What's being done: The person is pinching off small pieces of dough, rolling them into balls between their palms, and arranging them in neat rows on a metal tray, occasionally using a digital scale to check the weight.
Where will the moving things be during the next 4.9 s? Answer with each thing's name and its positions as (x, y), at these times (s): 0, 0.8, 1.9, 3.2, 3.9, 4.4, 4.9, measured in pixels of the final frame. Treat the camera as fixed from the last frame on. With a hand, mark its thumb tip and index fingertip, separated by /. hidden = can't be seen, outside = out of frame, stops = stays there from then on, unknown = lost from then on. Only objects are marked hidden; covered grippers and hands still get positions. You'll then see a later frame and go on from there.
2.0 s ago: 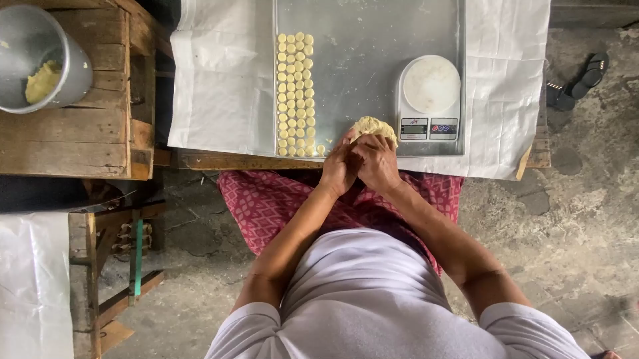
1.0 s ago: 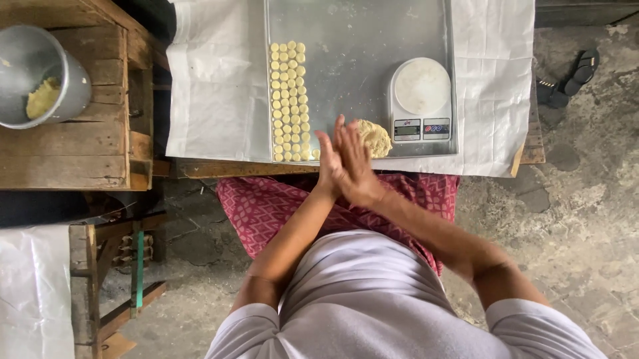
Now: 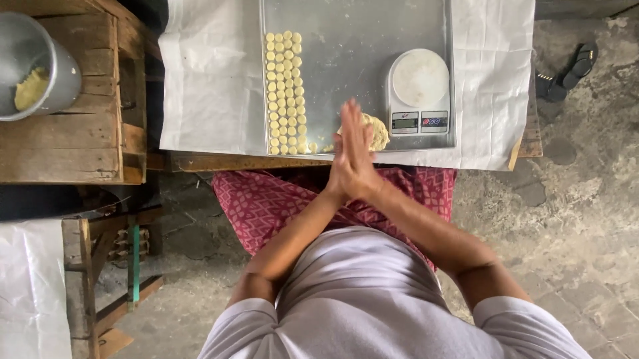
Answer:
small dough ball: hidden hidden hidden hidden (345, 179) (353, 164) (361, 149)
left hand: (335, 136)/(356, 109) (325, 172)/(341, 121) (310, 139)/(346, 119) (309, 132)/(356, 119) (313, 135)/(352, 119) (311, 131)/(335, 117) (361, 152)/(363, 151)
right hand: (339, 157)/(345, 109) (333, 166)/(343, 123) (336, 160)/(353, 111) (321, 181)/(337, 128) (343, 177)/(359, 130) (344, 168)/(347, 165) (360, 155)/(363, 149)

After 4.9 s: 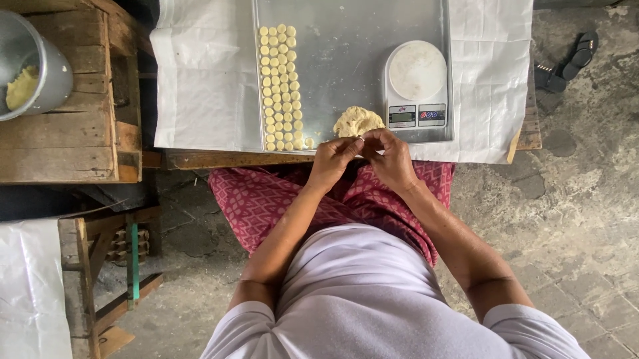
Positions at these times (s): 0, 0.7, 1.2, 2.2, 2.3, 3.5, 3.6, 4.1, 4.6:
small dough ball: (359, 140) (357, 141) (360, 139) (318, 133) stops
left hand: (359, 143)/(361, 141) (358, 146)/(359, 144) (359, 157)/(350, 145) (361, 164)/(354, 158) (361, 164)/(352, 158) (365, 132)/(356, 119) (365, 133)/(356, 120) (366, 128)/(357, 119) (371, 131)/(368, 126)
right hand: (359, 146)/(362, 139) (364, 146)/(360, 139) (360, 138)/(360, 136) (328, 125)/(326, 127) (331, 133)/(332, 135) (356, 128)/(364, 127) (356, 130)/(364, 128) (367, 130)/(366, 132) (367, 130)/(366, 132)

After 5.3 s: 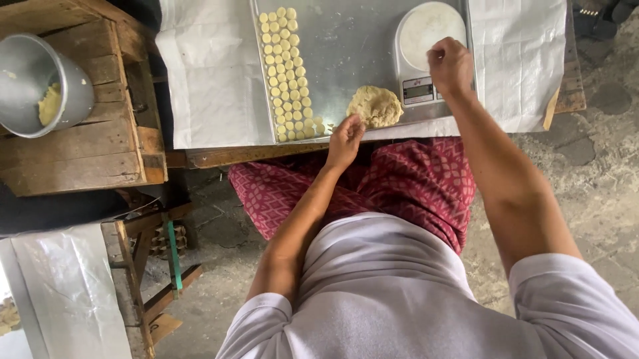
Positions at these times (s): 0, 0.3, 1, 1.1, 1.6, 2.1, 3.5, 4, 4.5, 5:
small dough ball: (439, 54) (437, 55) (431, 57) (431, 57) (431, 57) (431, 57) hidden hidden (360, 128) (361, 127)
left hand: (364, 127)/(359, 115) (364, 131)/(360, 120) (360, 129)/(358, 121) (360, 129)/(358, 121) (359, 129)/(358, 121) (358, 130)/(357, 123) (362, 124)/(369, 124) (361, 126)/(366, 133) (360, 127)/(363, 132) (354, 127)/(360, 117)
right hand: (433, 55)/(432, 57) (426, 60)/(431, 49) (377, 122)/(380, 124) (377, 121)/(380, 122) (376, 121)/(380, 123) (396, 101)/(393, 100) (366, 128)/(360, 118) (357, 134)/(364, 130) (361, 134)/(360, 128) (355, 134)/(353, 133)

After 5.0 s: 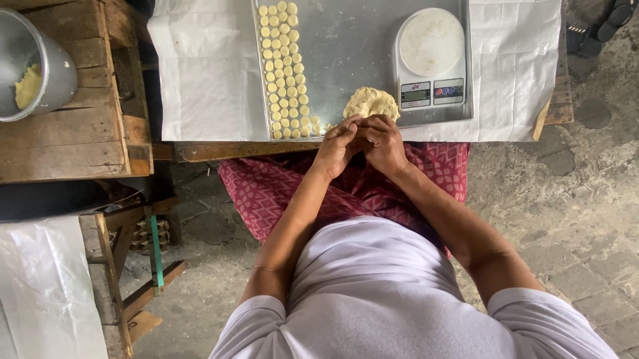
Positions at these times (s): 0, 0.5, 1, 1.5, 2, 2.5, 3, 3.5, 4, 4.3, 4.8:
left hand: (354, 125)/(359, 115) (357, 126)/(360, 110) (360, 129)/(362, 118) (359, 132)/(363, 117) (356, 126)/(360, 113) (352, 124)/(368, 96) (312, 114)/(359, 96) (305, 113)/(351, 86) (322, 165)/(326, 101) (303, 103)/(351, 70) (319, 183)/(319, 111)
right hand: (354, 133)/(352, 131) (365, 131)/(359, 130) (365, 131)/(365, 127) (367, 133)/(363, 134) (365, 131)/(360, 128) (363, 104)/(371, 69) (336, 140)/(346, 89) (330, 168)/(342, 102) (335, 148)/(345, 79) (333, 151)/(346, 89) (332, 162)/(341, 97)

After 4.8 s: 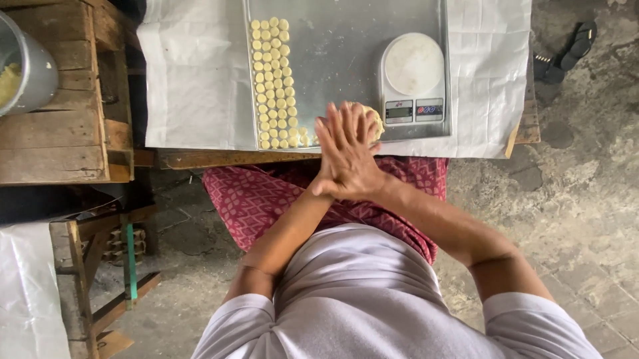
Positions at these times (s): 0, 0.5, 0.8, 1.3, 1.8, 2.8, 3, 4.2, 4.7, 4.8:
small dough ball: hidden hidden hidden hidden hidden hidden hidden (347, 155) (367, 137) (366, 140)
left hand: (312, 193)/(314, 122) (353, 146)/(343, 108) (310, 200)/(309, 130) (363, 138)/(340, 99) (310, 126)/(360, 96) (315, 189)/(321, 122) (331, 128)/(360, 105) (317, 122)/(355, 112) (361, 135)/(363, 130) (359, 135)/(364, 130)
right hand: (324, 172)/(335, 110) (318, 173)/(322, 103) (324, 167)/(331, 101) (332, 169)/(336, 102) (331, 168)/(343, 106) (333, 142)/(347, 83) (335, 140)/(350, 82) (344, 153)/(344, 147) (364, 138)/(371, 137) (364, 140)/(375, 134)

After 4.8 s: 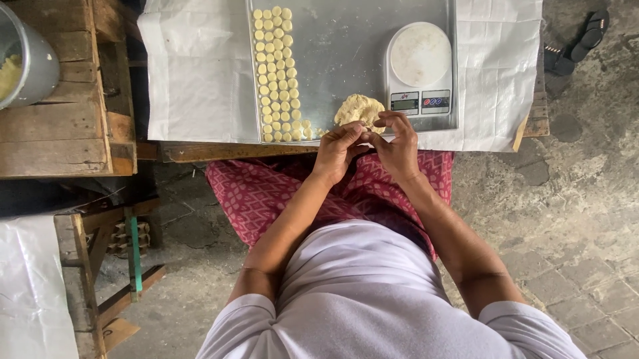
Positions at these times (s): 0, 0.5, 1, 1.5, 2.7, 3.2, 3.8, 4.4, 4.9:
small dough ball: (365, 133) (359, 134) (369, 129) (367, 129) (358, 131) (334, 117) (316, 107) (311, 111) (311, 111)
left hand: (359, 127)/(363, 123) (358, 129)/(354, 127) (366, 131)/(361, 115) (363, 132)/(366, 131) (359, 133)/(356, 124) (355, 144)/(348, 131) stops
right hand: (364, 133)/(374, 126) (355, 141)/(361, 132) (372, 131)/(372, 124) (370, 135)/(370, 124) (363, 136)/(362, 136) (346, 111)/(347, 109) (323, 104)/(322, 104) (327, 108)/(323, 102) (352, 118)/(363, 117)

